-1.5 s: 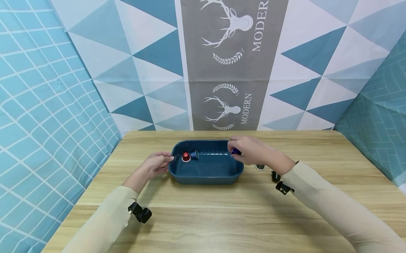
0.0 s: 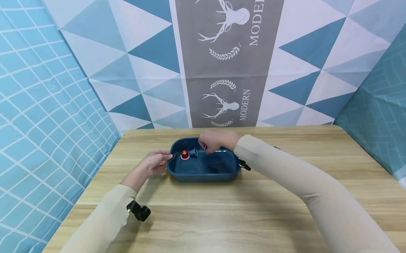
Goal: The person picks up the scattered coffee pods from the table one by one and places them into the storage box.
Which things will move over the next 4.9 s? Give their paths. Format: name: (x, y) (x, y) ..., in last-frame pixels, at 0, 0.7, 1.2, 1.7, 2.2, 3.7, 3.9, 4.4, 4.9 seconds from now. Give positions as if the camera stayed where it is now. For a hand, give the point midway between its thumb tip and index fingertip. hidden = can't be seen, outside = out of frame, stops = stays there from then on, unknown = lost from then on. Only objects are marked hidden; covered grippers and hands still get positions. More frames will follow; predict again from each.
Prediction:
purple coffee pod: (206, 148) (193, 152) (186, 156) (183, 158) (181, 158) (185, 159) stops
right hand: (204, 151) (190, 156) (182, 160) (178, 162) (175, 162) (180, 153) (184, 153) (197, 149) (213, 152)

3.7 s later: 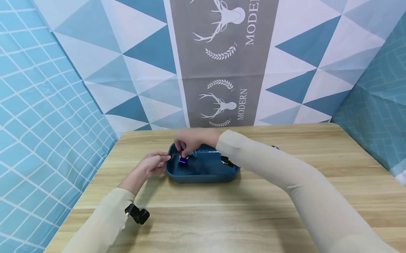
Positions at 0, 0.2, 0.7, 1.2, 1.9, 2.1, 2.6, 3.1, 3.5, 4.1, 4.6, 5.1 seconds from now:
black coffee pod: hidden hidden hidden hidden (272, 172) (272, 172) (272, 172) (271, 170) (272, 170) (270, 168) (266, 163) (263, 161)
right hand: (177, 155) (182, 154) (194, 151) (210, 153) (240, 153) (247, 156) (259, 164) (265, 173) (268, 176) (265, 173) (262, 166) (260, 164)

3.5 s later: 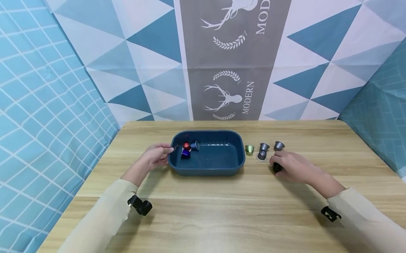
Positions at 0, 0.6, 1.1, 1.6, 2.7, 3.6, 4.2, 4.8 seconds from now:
black coffee pod: (277, 167) (275, 164) (272, 159) (270, 158) (257, 150) (247, 145) (240, 141) (233, 142)
right hand: (273, 172) (270, 169) (267, 163) (265, 160) (251, 153) (241, 148) (235, 145) (228, 146)

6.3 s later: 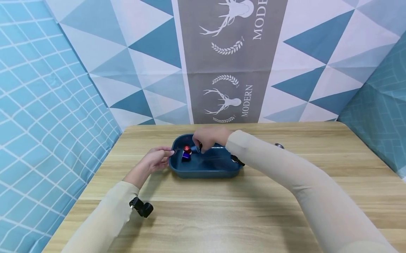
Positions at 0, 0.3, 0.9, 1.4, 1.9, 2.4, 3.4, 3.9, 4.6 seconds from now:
black coffee pod: (200, 146) (193, 150) (190, 154) (190, 155) (189, 156) (191, 155) stops
right hand: (197, 151) (189, 154) (186, 158) (186, 157) (186, 159) (187, 155) (206, 147) (215, 145) (231, 145)

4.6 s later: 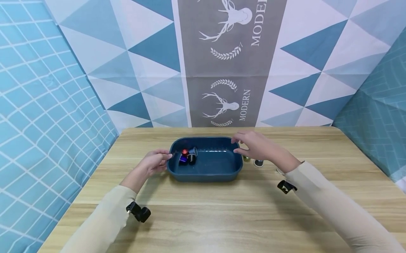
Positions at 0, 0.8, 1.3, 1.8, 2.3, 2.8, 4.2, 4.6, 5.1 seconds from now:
dark gray coffee pod with silver rim: (259, 162) (259, 162) (258, 161) (259, 163) (259, 162) (257, 156) (243, 142) (233, 143) (223, 144)
right hand: (230, 149) (251, 156) (254, 162) (254, 168) (253, 165) (252, 158) (238, 146) (228, 145) (218, 146)

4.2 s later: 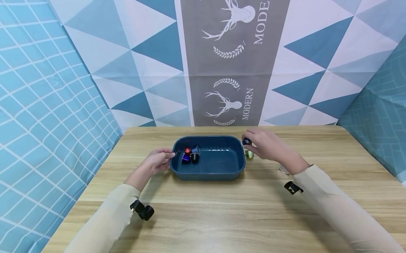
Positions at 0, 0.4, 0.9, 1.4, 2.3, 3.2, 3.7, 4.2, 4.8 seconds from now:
dark gray coffee pod with silver rim: (246, 141) (236, 141) (225, 142) (217, 140) (204, 144) (209, 152) stops
right hand: (241, 145) (231, 144) (220, 145) (211, 144) (200, 146) (199, 153) (201, 147) (214, 143) (227, 143)

